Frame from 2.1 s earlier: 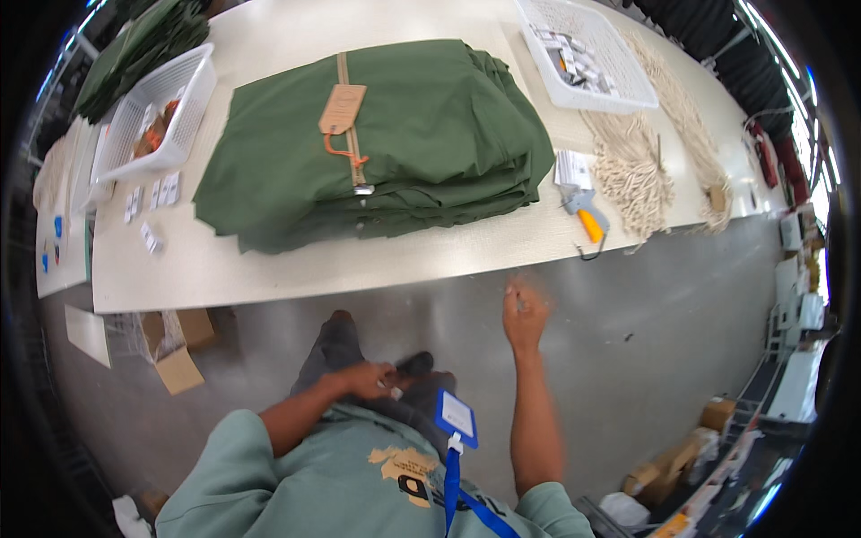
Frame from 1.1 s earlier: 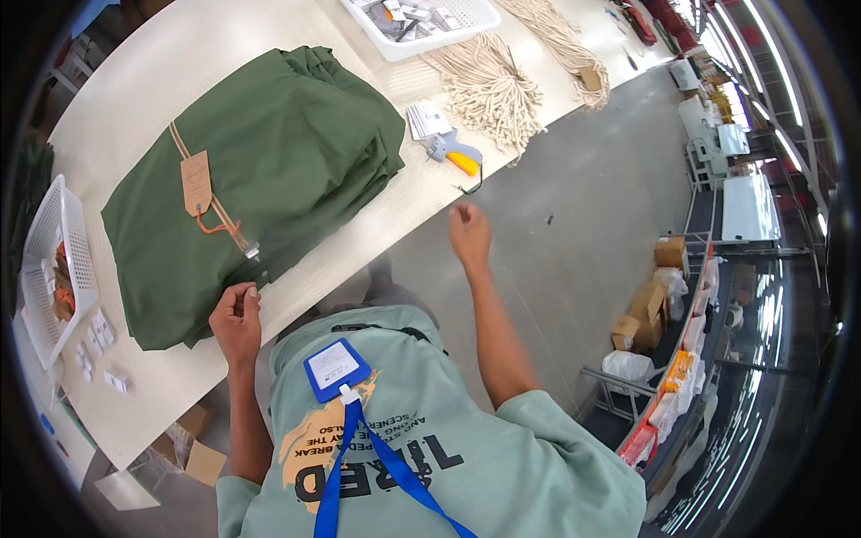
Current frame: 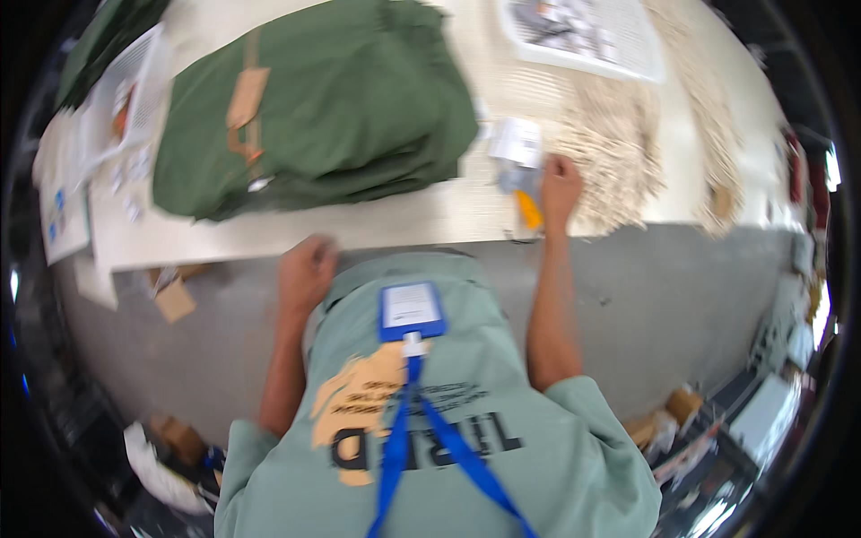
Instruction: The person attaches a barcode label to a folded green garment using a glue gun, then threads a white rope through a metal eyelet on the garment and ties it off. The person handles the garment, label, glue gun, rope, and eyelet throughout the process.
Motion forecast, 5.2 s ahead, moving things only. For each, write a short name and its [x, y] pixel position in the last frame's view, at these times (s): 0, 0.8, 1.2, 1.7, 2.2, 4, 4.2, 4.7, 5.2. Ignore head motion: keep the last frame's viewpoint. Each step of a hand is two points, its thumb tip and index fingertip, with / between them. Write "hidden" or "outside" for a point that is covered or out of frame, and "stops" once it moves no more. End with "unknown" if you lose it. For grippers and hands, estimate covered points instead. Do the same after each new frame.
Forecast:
banded stack of white barcode labels: hidden hidden hidden [604, 31] [585, 41] [476, 123] [478, 123] [497, 113] [522, 92]
left hand: [332, 248]/[328, 241] [259, 171]/[257, 171] [267, 168]/[267, 169] [255, 175]/[253, 173] [229, 192]/[224, 186] [500, 105]/[492, 84] [498, 102]/[495, 81] [529, 90]/[532, 70] [561, 65]/[564, 54]
right hand: [549, 159]/[547, 159] [527, 182]/[526, 183] [512, 202]/[512, 208] [638, 61]/[636, 62] [572, 61]/[585, 56] [524, 156]/[533, 130] [522, 148]/[530, 129] [542, 112]/[536, 126] [593, 125]/[587, 132]

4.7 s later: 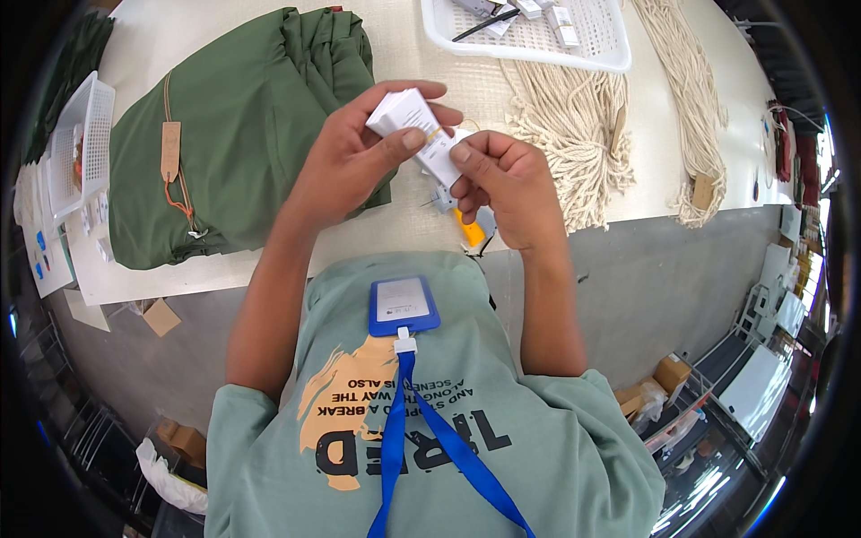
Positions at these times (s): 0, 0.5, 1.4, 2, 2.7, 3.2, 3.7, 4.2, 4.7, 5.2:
grey tagging gun with yellow trigger: [465, 219] [465, 219] [465, 219] [465, 219] [465, 219] [471, 211] [387, 289] [224, 285] [218, 284] [246, 324]
banded stack of white barcode labels: [417, 134] [445, 106] [453, 106] [562, 25] [562, 25] [562, 25] [562, 25] hidden hidden hidden
single white barcode label: hidden [496, 155] [489, 51] [556, 63] [375, 146] [350, 166] [263, 204] [186, 252] [181, 260] [233, 311]
left hand: [424, 133]/[438, 94] [459, 99]/[475, 70] [463, 89]/[454, 68] [321, 154]/[331, 143] [363, 141]/[382, 132] [337, 160]/[344, 143] [251, 193]/[261, 170] [174, 239]/[179, 216] [176, 255]/[163, 228] [227, 292]/[226, 282]
right hand: [454, 146]/[451, 160] [521, 157]/[512, 167] [459, 122]/[494, 59] [532, 82]/[558, 62] [480, 220]/[501, 198] [464, 231]/[490, 208] [384, 286]/[392, 249] [220, 281]/[236, 253] [214, 287]/[233, 258] [233, 314]/[248, 269]

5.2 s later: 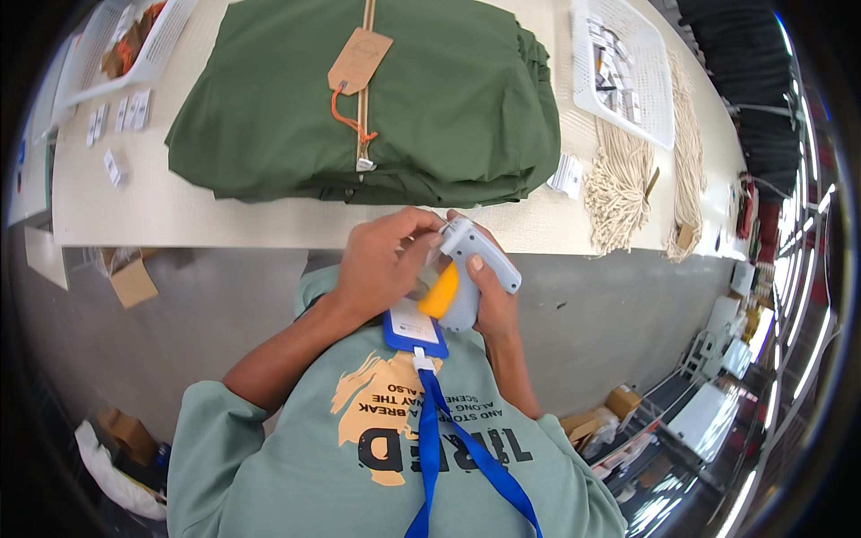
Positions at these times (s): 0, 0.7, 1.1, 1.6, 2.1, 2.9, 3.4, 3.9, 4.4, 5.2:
grey tagging gun with yellow trigger: [465, 272] [454, 239] [439, 225] [424, 211] [421, 207] [420, 202] stops
single white barcode label: [433, 258] [416, 222] [399, 212] [384, 202] stops
left hand: [429, 236]/[436, 225] [359, 149]/[349, 164] [355, 160]/[347, 170] [359, 164]/[353, 170] [352, 171]/[353, 174] [358, 176]/[358, 175] stops
right hand: [469, 256]/[454, 218] [443, 218]/[428, 196] [434, 201]/[411, 192] [422, 181]/[393, 193] [416, 178]/[391, 192] [415, 170]/[395, 196] stops

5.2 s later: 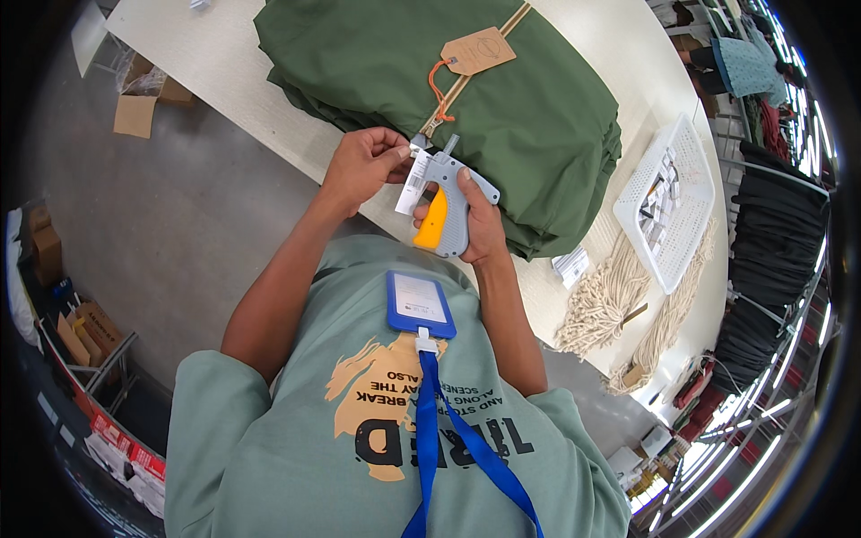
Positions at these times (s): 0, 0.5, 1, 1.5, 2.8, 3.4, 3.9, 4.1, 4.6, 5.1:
grey tagging gun with yellow trigger: [451, 198] [449, 196] [444, 193] [442, 192] [439, 198] [507, 302] [523, 292] [521, 286] [529, 292] [529, 292]
single white barcode label: [413, 183] [410, 183] [407, 182] [406, 183] [400, 182] [416, 163] [386, 195] [382, 162] [420, 96] [420, 84]
folded green hooded garment with brown tag: [451, 105] [451, 105] [451, 105] [451, 105] [451, 105] [451, 105] [451, 105] [451, 105] [487, 98] [487, 89]
left hand: [405, 148]/[408, 150] [403, 151]/[400, 150] [399, 157]/[397, 150] [399, 160]/[397, 153] [398, 142]/[402, 145] [414, 163]/[397, 141] [370, 192]/[385, 157] [347, 156]/[383, 117] [389, 52]/[411, 18] [373, 166]/[376, 162]
right hand: [464, 169]/[426, 186] [464, 169]/[425, 186] [462, 165]/[421, 183] [459, 165]/[418, 182] [457, 176]/[420, 188] [505, 298]/[506, 289] [518, 289]/[526, 287] [518, 284]/[529, 283] [552, 222]/[527, 232] [594, 201]/[575, 205]

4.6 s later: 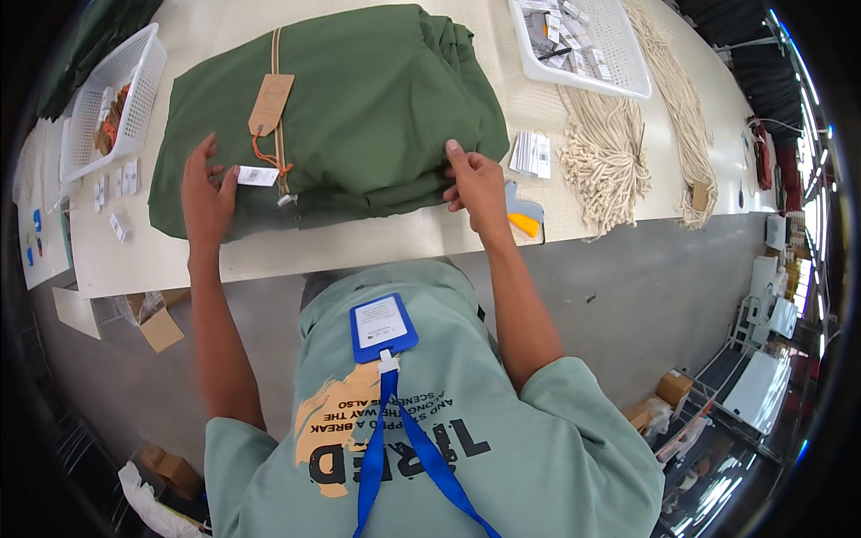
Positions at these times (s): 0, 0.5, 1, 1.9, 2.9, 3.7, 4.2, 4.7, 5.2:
folded green hooded garment with brown tag: [323, 114] [305, 116] [302, 120] [268, 123] [291, 115] [289, 75] [302, 69] [321, 140] [318, 137]
left hand: [227, 167]/[214, 137] [290, 239]/[293, 233] [266, 195]/[277, 193] [287, 221]/[286, 209] [265, 157]/[262, 147] [240, 54]/[236, 49] [226, 56]/[224, 51] [211, 158]/[216, 144] [337, 306]/[321, 319]
right hand: [456, 146]/[453, 171] [453, 98]/[451, 116] [443, 156]/[454, 159] [325, 181]/[323, 175] [324, 171]/[324, 159] [294, 108]/[311, 91] [277, 91]/[286, 87] [197, 245]/[196, 242] [412, 290]/[405, 283]

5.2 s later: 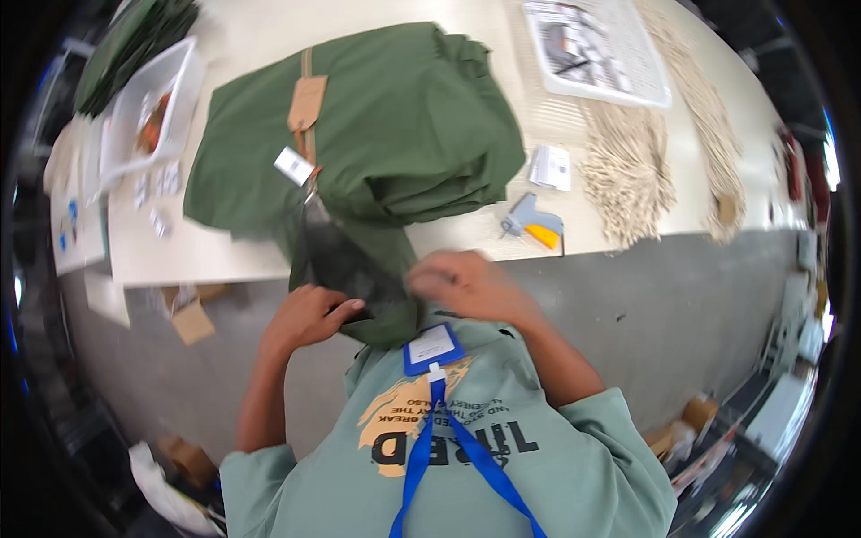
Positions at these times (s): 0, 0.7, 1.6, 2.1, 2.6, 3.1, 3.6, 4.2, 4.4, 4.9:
white rope drawstring: hidden hidden [703, 211] [723, 229] [743, 378] [678, 387] [429, 365] [201, 204] [149, 198] [142, 189]
left hand: [356, 303]/[341, 315] [343, 307]/[339, 307] [307, 355]/[309, 355] [326, 337]/[331, 336] [555, 305]/[582, 274] outside [431, 301]/[443, 325] [161, 73]/[161, 84] [127, 141]/[133, 143] [149, 189]/[160, 173]
right hand: [422, 288]/[417, 283] [647, 229]/[647, 229] [698, 211]/[703, 213] [712, 242]/[710, 245] [697, 527]/[695, 512] unknown

